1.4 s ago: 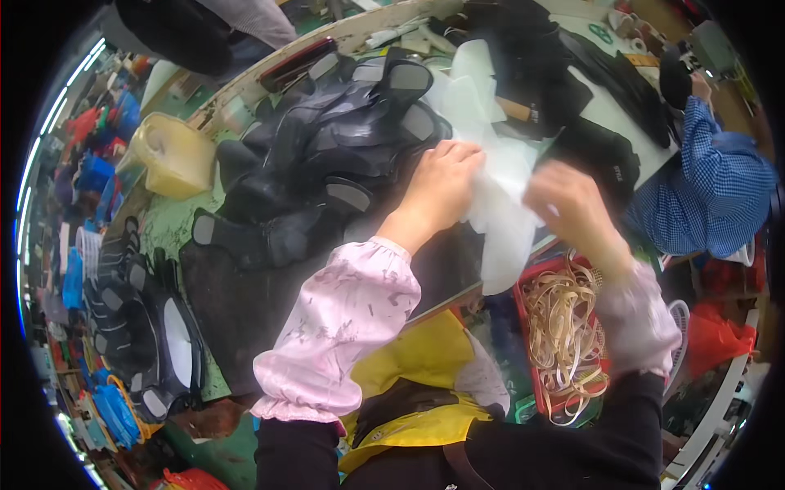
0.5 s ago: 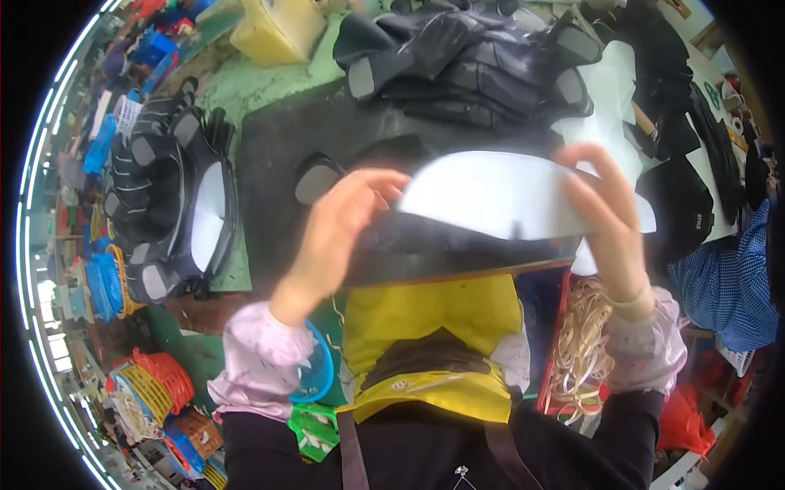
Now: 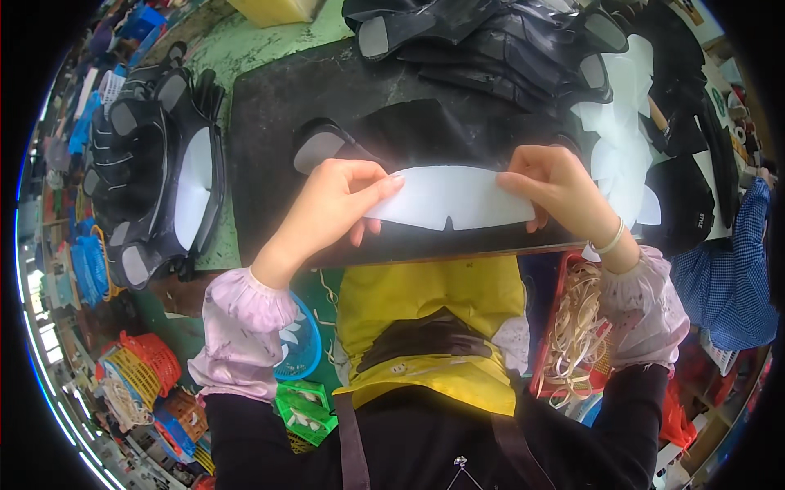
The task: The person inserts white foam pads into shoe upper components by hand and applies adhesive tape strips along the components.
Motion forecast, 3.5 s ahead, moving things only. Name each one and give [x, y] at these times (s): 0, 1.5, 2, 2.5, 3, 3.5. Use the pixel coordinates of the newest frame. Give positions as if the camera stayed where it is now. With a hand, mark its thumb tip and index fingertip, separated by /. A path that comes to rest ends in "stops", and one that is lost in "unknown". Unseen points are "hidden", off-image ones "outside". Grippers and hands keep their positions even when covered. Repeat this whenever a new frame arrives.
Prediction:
white notched foam pad: [450, 197] [211, 149] [194, 183] stops
black shoe upper: [423, 137] [245, 82] [166, 169] stops
left hand: [402, 180]/[391, 203] [160, 210]/[162, 185] [146, 164]/[137, 137] [588, 151]/[606, 127] [544, 107]/[591, 61] [495, 61]/[517, 11]
right hand: [501, 178]/[514, 195] [616, 159]/[612, 118] [637, 165]/[640, 155] [619, 72]/[622, 60] [590, 116]/[598, 100] [578, 135]/[596, 112]

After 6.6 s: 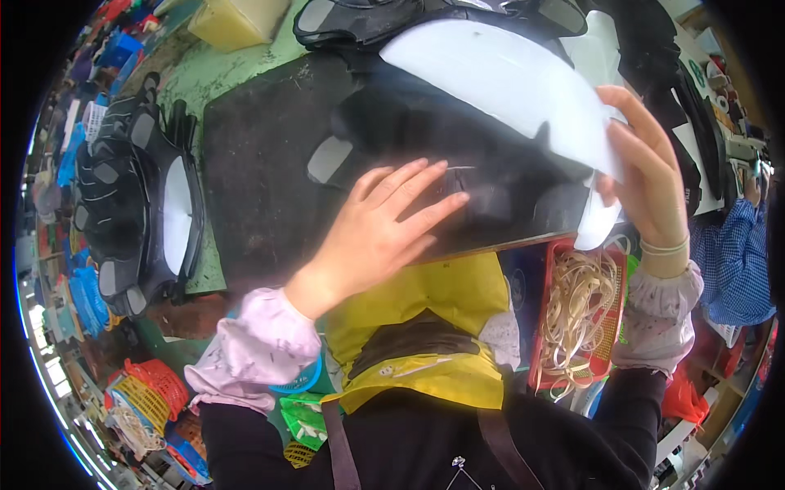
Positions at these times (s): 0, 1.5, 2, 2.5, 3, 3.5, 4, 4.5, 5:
white notched foam pad: [509, 88] [454, 198] [81, 221] [138, 220] stops
black shoe upper: [442, 153] [437, 136] [113, 221] [112, 211] stops
white notched foam pad: hidden hidden hidden hidden hidden [595, 82] [606, 99] [637, 179] [653, 133]
left hand: [421, 238]/[456, 198] [425, 201]/[437, 193] [86, 254]/[70, 221] [230, 124]/[242, 106] [557, 140]/[574, 116] [556, 130]/[572, 108] [558, 65]/[571, 47] [551, 46]/[608, 29] outside
right hand: [613, 123]/[581, 95] [484, 219]/[472, 204] [655, 92]/[644, 53] [605, 66]/[598, 56] [584, 57]/[585, 42] [614, 93]/[620, 94] [613, 120]/[614, 119] [683, 199]/[694, 189] [659, 169]/[654, 155]

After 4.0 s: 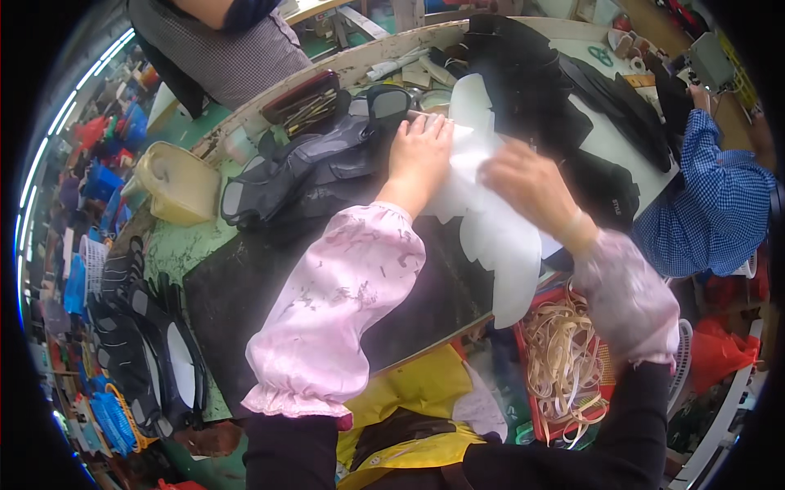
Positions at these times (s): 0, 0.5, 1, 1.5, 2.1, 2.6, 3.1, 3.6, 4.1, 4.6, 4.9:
white notched foam pad: [478, 165] [531, 232] [526, 179] [476, 170] [439, 198] [467, 183] [481, 138] [348, 337] [355, 341] [353, 340] [353, 361]
black shoe upper: hidden hidden [286, 145] [309, 162] [309, 158] [274, 121] [336, 302] [321, 297] [325, 303] [334, 296] [330, 306]
left hand: [438, 148]/[445, 121] [396, 156]/[430, 110] [236, 152]/[248, 131] [309, 170]/[293, 132] [288, 150]/[288, 131] [229, 152]/[237, 141] [358, 389]/[345, 333] [300, 339]/[301, 349] [328, 370]/[328, 344] [335, 349]/[337, 343] [330, 377]/[339, 369]
right hand: [494, 182]/[493, 180] [590, 221]/[599, 201] [548, 210]/[538, 198] [525, 201]/[513, 192] [512, 222]/[503, 210] [529, 208]/[515, 195] [538, 175]/[506, 156] [380, 311]/[385, 298] [387, 345]/[373, 327] [375, 349]/[364, 343] [393, 373]/[357, 367]

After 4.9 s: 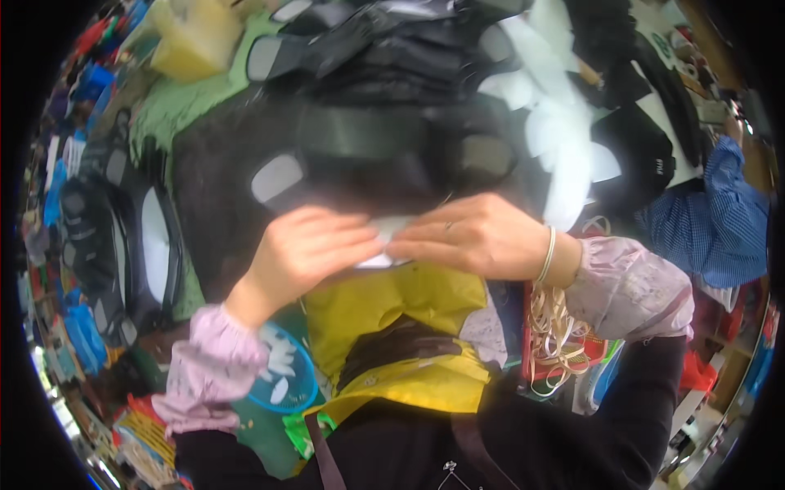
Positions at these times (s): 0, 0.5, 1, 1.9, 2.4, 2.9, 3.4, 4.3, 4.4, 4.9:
white notched foam pad: [388, 240] [217, 185] [218, 185] [219, 183] [219, 183] [219, 183] [219, 183] hidden hidden hidden
black shoe upper: [380, 165] [187, 163] [185, 182] [185, 182] [185, 182] [185, 182] [185, 182] hidden hidden hidden
white notched foam pad: hidden [538, 54] [605, 59] [402, 188] [408, 200] [392, 166] [388, 214] [206, 199] stops
black shoe upper: hidden [379, 29] outside [381, 138] [381, 138] [384, 125] [381, 152] [171, 182] stops
left hand: [355, 256]/[371, 246] [203, 192]/[202, 178] outside [334, 187]/[331, 209] [333, 201]/[319, 202] [380, 177]/[376, 145] [353, 228]/[375, 214] [523, 132]/[545, 121] [525, 117]/[542, 104] [521, 119]/[536, 102]
right hand: [437, 260]/[398, 244] [541, 71]/[552, 55] [618, 82]/[601, 68] [453, 152]/[464, 165] [459, 177]/[478, 168] [414, 186]/[397, 159] [450, 229]/[406, 210] [577, 100]/[578, 83] [564, 75]/[566, 49] [562, 31]/[542, 11]

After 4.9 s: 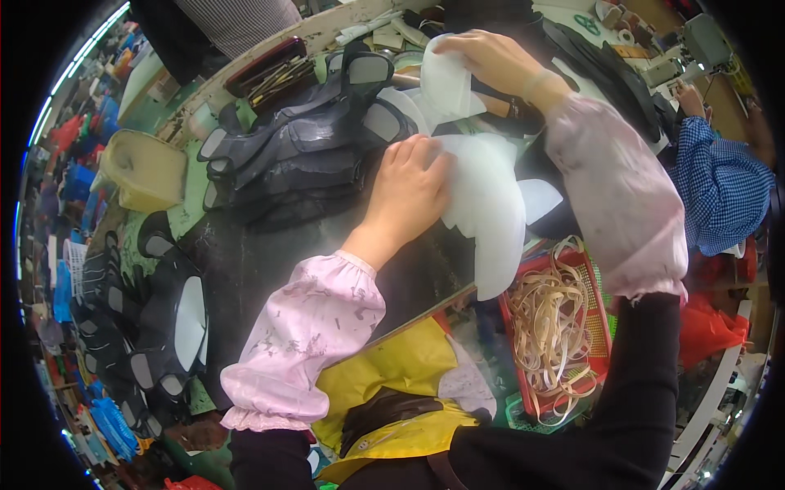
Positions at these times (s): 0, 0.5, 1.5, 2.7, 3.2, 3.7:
white notched foam pad: hidden hidden [446, 198] [438, 205] [449, 193] [650, 158]
black shoe upper: hidden [300, 126] [325, 124] [273, 256] stops
white curved foam pad: [444, 80] [459, 95] [447, 106] stops
left hand: [441, 183]/[451, 160] [449, 185]/[453, 158] [304, 120]/[308, 98] [424, 207]/[414, 192] [428, 176]/[417, 177] [422, 182]/[404, 169]
right hand: [464, 67]/[438, 53] [487, 55]/[472, 49] [480, 199]/[477, 180] [479, 200]/[480, 175] [479, 191]/[477, 180] [656, 165]/[652, 140]

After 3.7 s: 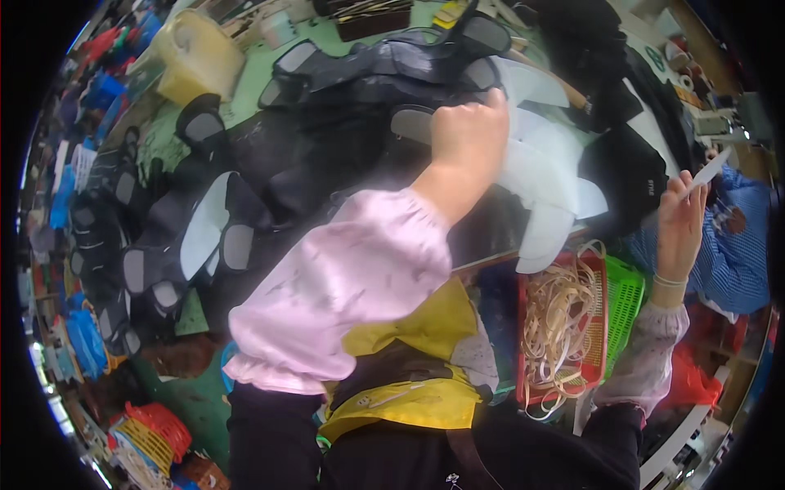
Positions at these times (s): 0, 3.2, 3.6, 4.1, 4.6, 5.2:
white notched foam pad: [708, 171] [193, 242] stops
white notched foam pad: hidden [598, 135] [666, 72] [622, 114] [435, 205] [409, 240]
black shoe upper: hidden [390, 66] [390, 66] outside [394, 182] [394, 182]
left hand: [491, 140]/[480, 122] [481, 216]/[493, 170] [470, 183]/[497, 151] [347, 30]/outside [347, 205]/[383, 210] [357, 235]/[346, 259]
right hand: [693, 194]/[694, 172] [642, 141]/[641, 132] [706, 145]/[708, 120] [674, 147]/[683, 135] [533, 185]/[550, 159] [457, 212]/[464, 216]

